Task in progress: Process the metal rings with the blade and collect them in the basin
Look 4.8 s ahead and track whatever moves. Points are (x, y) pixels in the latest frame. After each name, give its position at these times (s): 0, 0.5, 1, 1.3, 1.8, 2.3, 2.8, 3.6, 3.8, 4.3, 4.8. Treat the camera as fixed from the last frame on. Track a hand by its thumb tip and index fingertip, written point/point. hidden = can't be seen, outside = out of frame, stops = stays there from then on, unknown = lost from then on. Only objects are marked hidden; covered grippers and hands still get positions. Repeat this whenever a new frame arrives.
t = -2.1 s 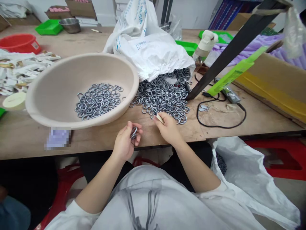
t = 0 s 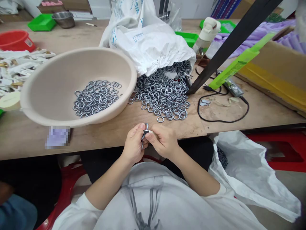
small blade with cream handle: (149, 132) (163, 117) (162, 123) (160, 124) (150, 134) (148, 108) (145, 108) (145, 131) (144, 133) (149, 117) (149, 115)
handful of metal rings: (143, 139) (145, 145) (141, 133) (144, 137) (144, 142) (83, 70) hidden hidden hidden hidden hidden
metal ring: (146, 127) (150, 135) hidden hidden hidden hidden hidden hidden hidden hidden hidden
metal ring: (160, 119) (156, 123) (151, 127) (145, 128) (148, 131) hidden hidden hidden hidden hidden hidden
handful of metal rings: hidden hidden hidden hidden hidden hidden hidden (143, 128) (143, 129) (140, 130) (134, 130)
left hand: (148, 122)/(144, 132) (150, 128)/(147, 139) (140, 121)/(145, 127) (146, 123)/(146, 135) (148, 128)/(147, 141) (90, 84)/(92, 80) (139, 126)/(142, 126) (144, 122)/(141, 137) (144, 124)/(140, 138) (141, 125)/(140, 138) (133, 121)/(140, 124)
right hand: (147, 134)/(154, 140) (156, 118)/(160, 124) (154, 119)/(154, 127) (152, 125)/(152, 132) (150, 130)/(158, 140) (145, 112)/(147, 106) (148, 108)/(147, 109) (141, 134)/(149, 139) (140, 134)/(151, 141) (140, 119)/(142, 117) (140, 117)/(139, 120)

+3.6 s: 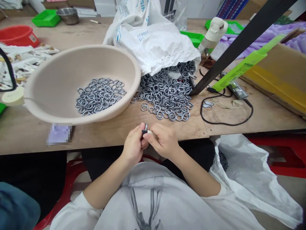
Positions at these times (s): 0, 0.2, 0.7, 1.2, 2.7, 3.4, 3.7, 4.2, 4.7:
small blade with cream handle: (148, 132) (146, 133) (152, 117) (152, 115) (144, 106) (149, 130) (148, 133) (149, 109) (143, 111)
handful of metal rings: (145, 128) (145, 129) (143, 130) (136, 130) (138, 133) (142, 137) (142, 138) (138, 139) (126, 132)
metal ring: hidden hidden hidden (144, 120) (140, 129) hidden hidden hidden hidden
left hand: (147, 122)/(143, 137) (146, 124)/(142, 138) (144, 125)/(142, 138) (135, 120)/(142, 124) (140, 124)/(142, 128) (146, 121)/(144, 135) (147, 122)/(143, 136) (142, 126)/(141, 140) (129, 120)/(130, 126)
right hand: (144, 134)/(151, 139) (143, 135)/(153, 142) (142, 119)/(144, 117) (142, 116)/(142, 120) (145, 108)/(146, 106) (148, 131)/(152, 137) (143, 136)/(154, 141) (144, 110)/(149, 113) (142, 112)/(143, 110)

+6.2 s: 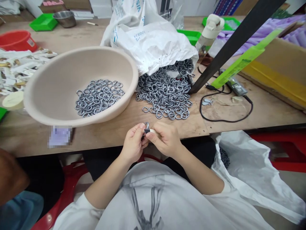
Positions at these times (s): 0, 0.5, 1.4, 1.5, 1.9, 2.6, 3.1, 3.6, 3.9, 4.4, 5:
small blade with cream handle: (150, 131) (146, 110) (154, 120) (151, 128) (157, 113) (153, 116) (155, 123) (147, 132) (156, 117) (157, 114) (154, 120)
handful of metal rings: hidden hidden (145, 126) (144, 125) (152, 137) hidden hidden hidden (149, 137) (138, 128) (146, 134)
metal ring: hidden hidden hidden hidden hidden (145, 122) (149, 127) (144, 126) (150, 136) hidden hidden
metal ring: hidden hidden hidden hidden hidden hidden hidden hidden hidden (148, 116) (146, 125)
left hand: (149, 123)/(143, 134) (105, 96)/(102, 89) (146, 121)/(144, 137) (145, 120)/(142, 136) (151, 129)/(145, 145) (144, 118)/(146, 124) (147, 122)/(149, 133) (145, 121)/(143, 134) (150, 127)/(146, 142) (142, 122)/(143, 122) (146, 126)/(149, 134)
right hand: (147, 133)/(155, 140) (146, 112)/(148, 111) (151, 121)/(151, 128) (149, 128)/(151, 134) (152, 115)/(156, 125) (146, 116)/(148, 122) (148, 122)/(147, 127) (144, 133)/(153, 139) (149, 119)/(156, 127) (146, 115)/(146, 121) (146, 121)/(149, 125)

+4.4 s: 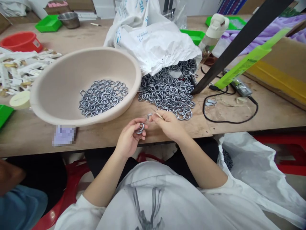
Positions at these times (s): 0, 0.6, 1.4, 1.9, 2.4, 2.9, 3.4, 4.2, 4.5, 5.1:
small blade with cream handle: (159, 115) (156, 121) (151, 133) (164, 113) (163, 118) (154, 129) (150, 132) (157, 116) (155, 123) (156, 118)
handful of metal rings: (140, 128) (148, 135) (145, 139) (147, 142) (144, 133) (146, 140) (144, 139) (140, 131) (145, 138) (149, 144)
metal ring: (150, 117) (148, 126) (146, 127) (150, 135) hidden hidden hidden hidden hidden hidden
metal ring: hidden hidden hidden hidden (153, 123) (146, 126) (147, 128) hidden hidden hidden
metal ring: hidden hidden hidden hidden hidden hidden hidden (149, 121) (148, 126) (152, 139)
left hand: (144, 123)/(145, 123) (148, 127)/(151, 134) (147, 124)/(146, 137) (153, 132)/(149, 147) (147, 124)/(150, 126) (152, 125)/(148, 136) (149, 123)/(145, 136) (142, 121)/(145, 125) (146, 123)/(148, 135) (151, 129)/(148, 144)
right hand: (148, 115)/(148, 121) (149, 122)/(151, 125) (147, 135)/(157, 140) (158, 115)/(162, 117) (154, 116)/(154, 123) (146, 129)/(145, 126) (145, 136)/(154, 140) (149, 116)/(150, 123) (148, 123)/(148, 125) (152, 121)/(159, 129)

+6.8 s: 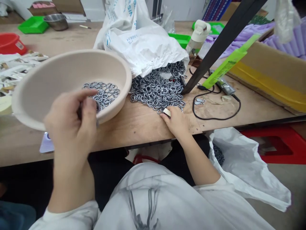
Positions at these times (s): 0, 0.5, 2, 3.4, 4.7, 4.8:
small blade with cream handle: (166, 112) (155, 120) (158, 116) (158, 118) (145, 135) (145, 135)
handful of metal rings: hidden (147, 125) (142, 128) (136, 135) (142, 131) (142, 131)
metal ring: hidden hidden (150, 119) (139, 127) hidden hidden
metal ring: hidden hidden hidden (149, 121) (142, 129) (142, 129)
left hand: (88, 101)/(95, 92) (146, 127)/(148, 130) (144, 125)/(145, 124) (141, 124)/(142, 128) (143, 121)/(139, 137) (143, 121)/(139, 137)
right hand: (162, 114)/(166, 111) (148, 121)/(149, 127) (148, 117)/(149, 123) (149, 118)/(150, 123) (141, 137)/(152, 142) (140, 138)/(153, 142)

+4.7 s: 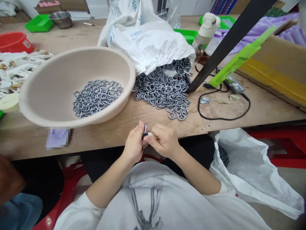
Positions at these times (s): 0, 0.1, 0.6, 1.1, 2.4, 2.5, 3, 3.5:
small blade with cream handle: (148, 134) (148, 134) (173, 115) (159, 120) (151, 134) (155, 124) (171, 109) (159, 126)
handful of metal rings: (145, 130) (145, 130) (141, 132) hidden (146, 134) (148, 138) (137, 135) (145, 141)
metal ring: hidden hidden hidden (150, 127) (148, 129) (150, 137) (139, 128) hidden
left hand: (146, 120)/(142, 136) (146, 120)/(142, 136) (143, 122)/(146, 133) (149, 124)/(150, 132) (148, 123)/(146, 135) (151, 127)/(148, 142) (141, 120)/(142, 120) (148, 121)/(149, 130)
right hand: (145, 136)/(155, 141) (143, 137)/(156, 142) (169, 116)/(173, 116) (152, 121)/(153, 129) (146, 135)/(156, 142) (152, 125)/(160, 135) (171, 111)/(171, 111) (146, 132)/(151, 127)

